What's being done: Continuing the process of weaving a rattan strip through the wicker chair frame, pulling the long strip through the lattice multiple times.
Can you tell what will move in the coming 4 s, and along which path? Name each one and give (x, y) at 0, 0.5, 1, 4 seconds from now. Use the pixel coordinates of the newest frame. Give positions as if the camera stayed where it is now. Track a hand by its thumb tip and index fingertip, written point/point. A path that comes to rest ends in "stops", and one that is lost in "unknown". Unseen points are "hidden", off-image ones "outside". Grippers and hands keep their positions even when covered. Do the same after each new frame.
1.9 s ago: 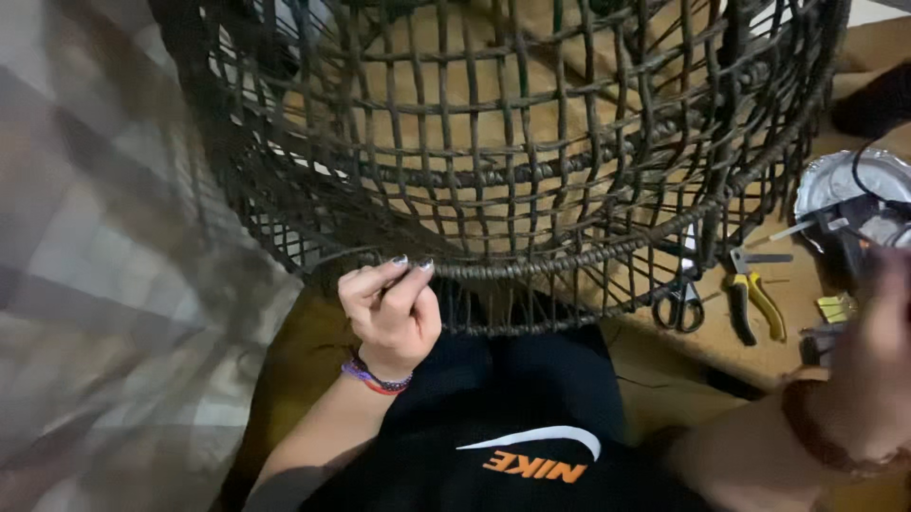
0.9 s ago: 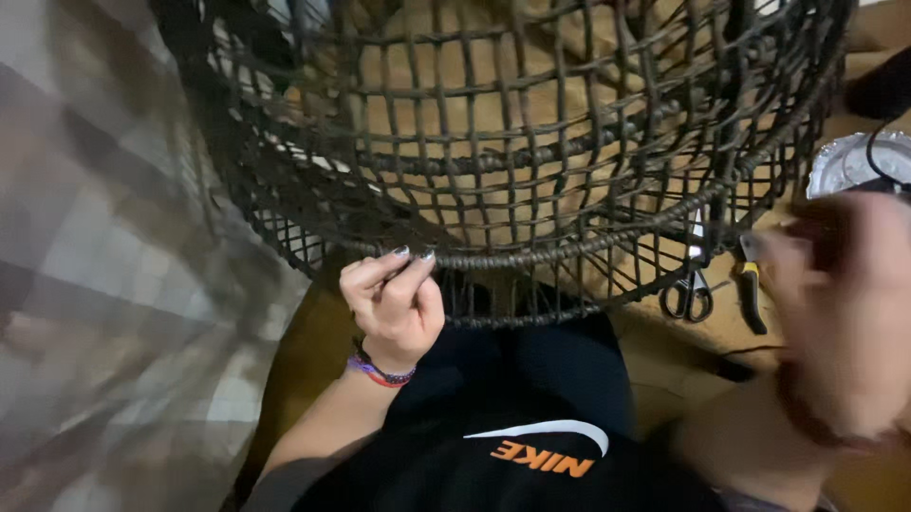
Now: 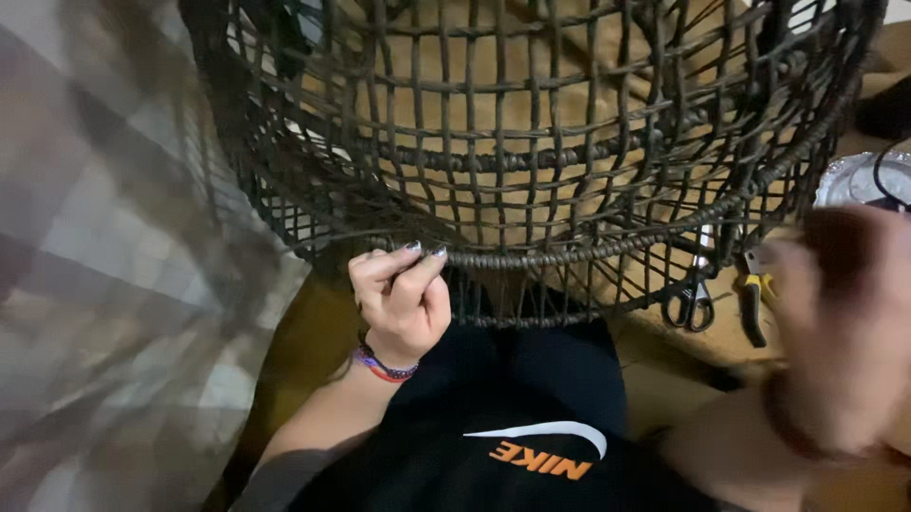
long dark rattan strip: (356, 236) (337, 234) (294, 251) (540, 250)
left hand: (421, 268)/(443, 264) (421, 271)/(442, 265) (411, 334)/(419, 321) (395, 304)/(391, 279)
right hand: (779, 248)/(816, 228) (677, 258)/(723, 235) (681, 230)/(692, 235) unknown

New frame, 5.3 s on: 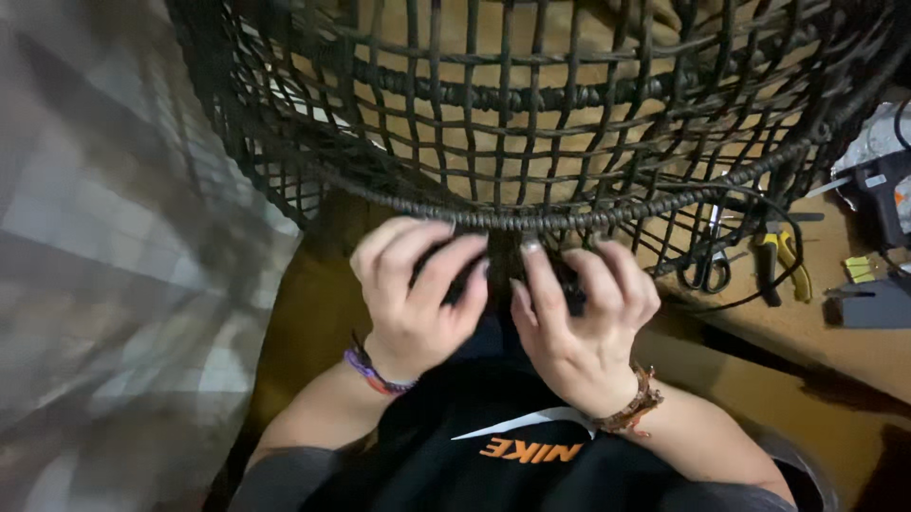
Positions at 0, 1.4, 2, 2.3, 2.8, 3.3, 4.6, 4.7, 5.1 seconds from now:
long dark rattan strip: (726, 188) (728, 183) (734, 186) (751, 187) (744, 188) (745, 187) (705, 176) (700, 174) (691, 180)
left hand: (481, 266)/(480, 251) (476, 220)/(489, 212) (504, 231)/(493, 218) (511, 220)/(527, 220) (507, 220)/(518, 214) (515, 215)/(531, 207) (548, 246)/(571, 233) (598, 199)/(629, 202) (620, 187)/(619, 192)
right hand: (523, 275)/(528, 249) (592, 279)/(570, 219) (599, 285)/(579, 229) (618, 286)/(588, 219) (607, 292)/(580, 218) (609, 289)/(585, 209) (733, 166)/(736, 166) (731, 166)/(740, 163) (719, 179)/(725, 168)

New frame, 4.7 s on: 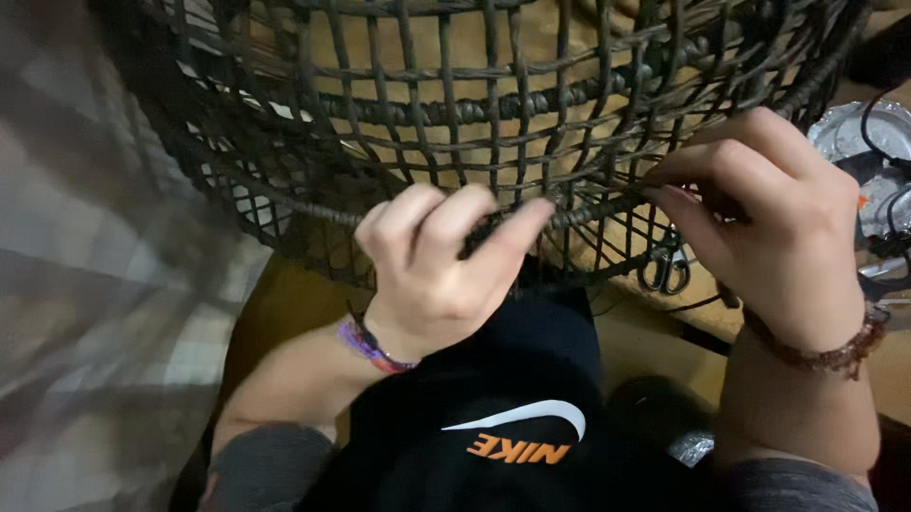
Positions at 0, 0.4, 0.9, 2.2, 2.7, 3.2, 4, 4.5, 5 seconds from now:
dark wicker chair frame: (470, 114) (470, 114) (470, 114) (470, 114) (470, 114) (456, 114) (431, 126) (411, 122) (439, 116)
long dark rattan strip: (626, 189) (613, 196) (608, 197) (589, 203) (594, 208) (630, 182) (635, 204) (612, 250) (594, 249)
left hand: (515, 216)/(544, 219) (534, 205)/(539, 208) (493, 241)/(501, 236) (432, 255)/(410, 205) (406, 227)/(403, 230) (370, 246)/(374, 227) (469, 274)/(463, 248) (442, 310)/(441, 276) (423, 259)/(419, 239)
right hand: (655, 182)/(662, 180) (647, 194)/(652, 184) (654, 204)/(683, 221) (675, 185)/(701, 222) (691, 190)/(695, 202) (728, 164)/(734, 179) (711, 190)/(725, 150) (667, 210)/(701, 199) (683, 213)/(710, 205)

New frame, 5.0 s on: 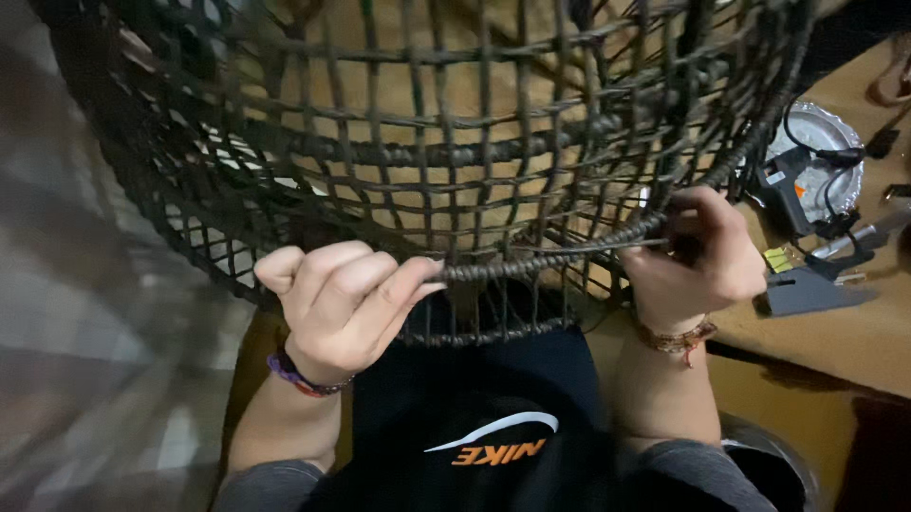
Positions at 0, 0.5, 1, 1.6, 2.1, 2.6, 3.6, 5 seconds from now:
dark wicker chair frame: (420, 149) (460, 127) (442, 139) (486, 141) stops
long dark rattan strip: (584, 250) (545, 244) (489, 295) (640, 239) (650, 418) (650, 390) outside (567, 410)
left hand: (438, 278)/(432, 260) (401, 257)/(398, 236) (305, 240)/(295, 233) (293, 302)/(314, 275) (613, 460)/(595, 413) (550, 442)/(554, 456) (501, 229)/(499, 233) (485, 463)/(518, 438)
right hand: (656, 208)/(678, 198) (618, 231)/(642, 213) (534, 309)/(579, 287) (749, 300)/(740, 294) (745, 430)/(713, 422) (730, 381)/(728, 370) (589, 385)/(597, 373) (640, 418)/(639, 399)

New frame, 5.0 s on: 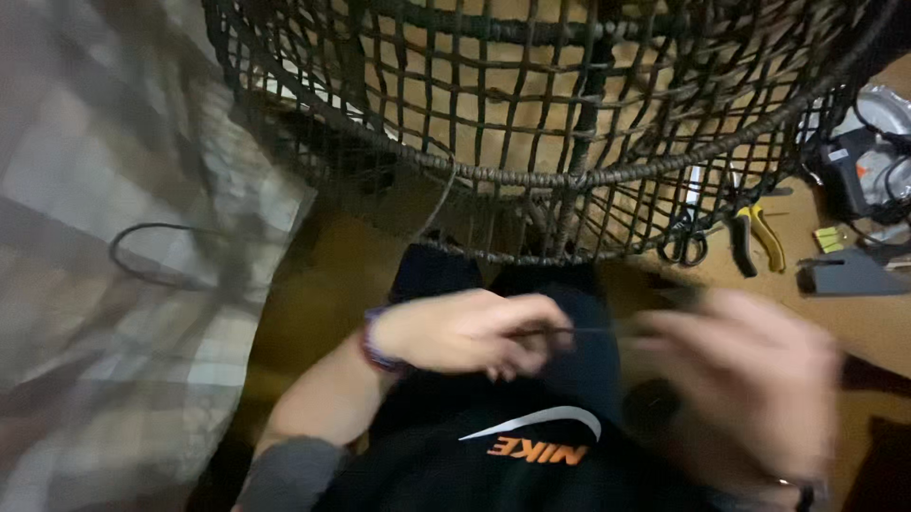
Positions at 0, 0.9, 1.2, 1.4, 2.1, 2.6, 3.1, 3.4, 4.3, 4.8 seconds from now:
long dark rattan strip: (591, 331) (573, 347) (624, 338) (586, 336) (636, 317) (614, 324) (577, 343) (763, 330) (692, 331) (629, 338)
left hand: (513, 355)/(539, 356) (528, 381)/(536, 334) (466, 336)/(474, 340) (568, 363)/(570, 351) (465, 346)/(469, 332) (529, 352)/(537, 320) (527, 365)/(543, 333) (482, 324)/(482, 322) (502, 339)/(484, 284) (488, 329)/(513, 311)
right hand: (658, 349)/(660, 332) (644, 364)/(650, 359) (773, 363)/(767, 368) (612, 344)/(622, 332) (807, 349)/(798, 353) (700, 354)/(700, 345) (642, 358)/(638, 344) (782, 358)/(782, 354) (771, 358)/(780, 348) (737, 349)/(748, 340)

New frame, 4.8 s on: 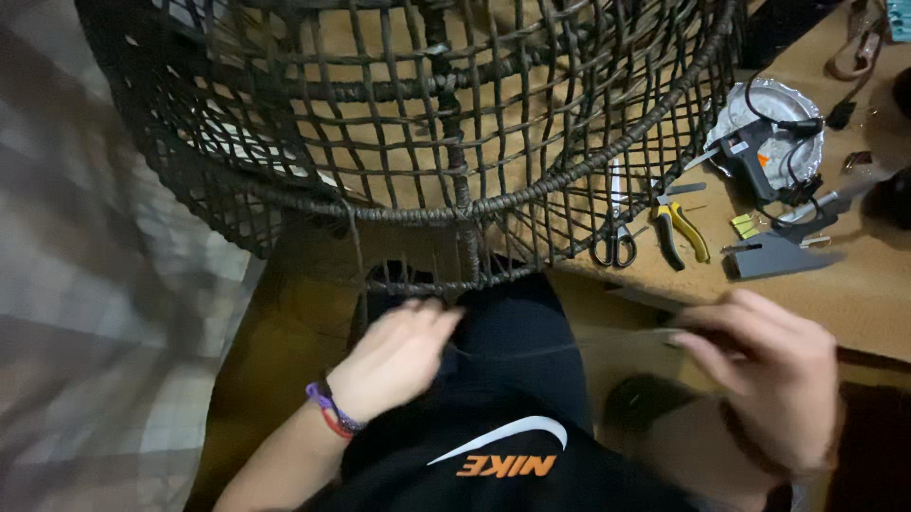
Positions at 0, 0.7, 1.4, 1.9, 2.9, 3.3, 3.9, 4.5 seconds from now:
dark wicker chair frame: (413, 117) (413, 117) (413, 117) (413, 117) (413, 117) (413, 117) (413, 117) (427, 40)
long dark rattan strip: (562, 346) (540, 320) (516, 347) (536, 317) (515, 333) (506, 344) (506, 269) (454, 249)
left hand: (434, 354)/(457, 331) (448, 345)/(447, 352) (481, 371)/(486, 357) (451, 341)/(458, 346) (483, 360)/(508, 320) (481, 362)/(493, 343) (423, 305)/(421, 300) (431, 251)/(436, 248)
right hand: (655, 344)/(665, 334) (613, 332)/(618, 319) (552, 351)/(553, 330) (602, 331)/(606, 316) (551, 346)/(550, 326) (537, 350)/(539, 336) (592, 281)/(588, 259) (551, 170)/(572, 111)

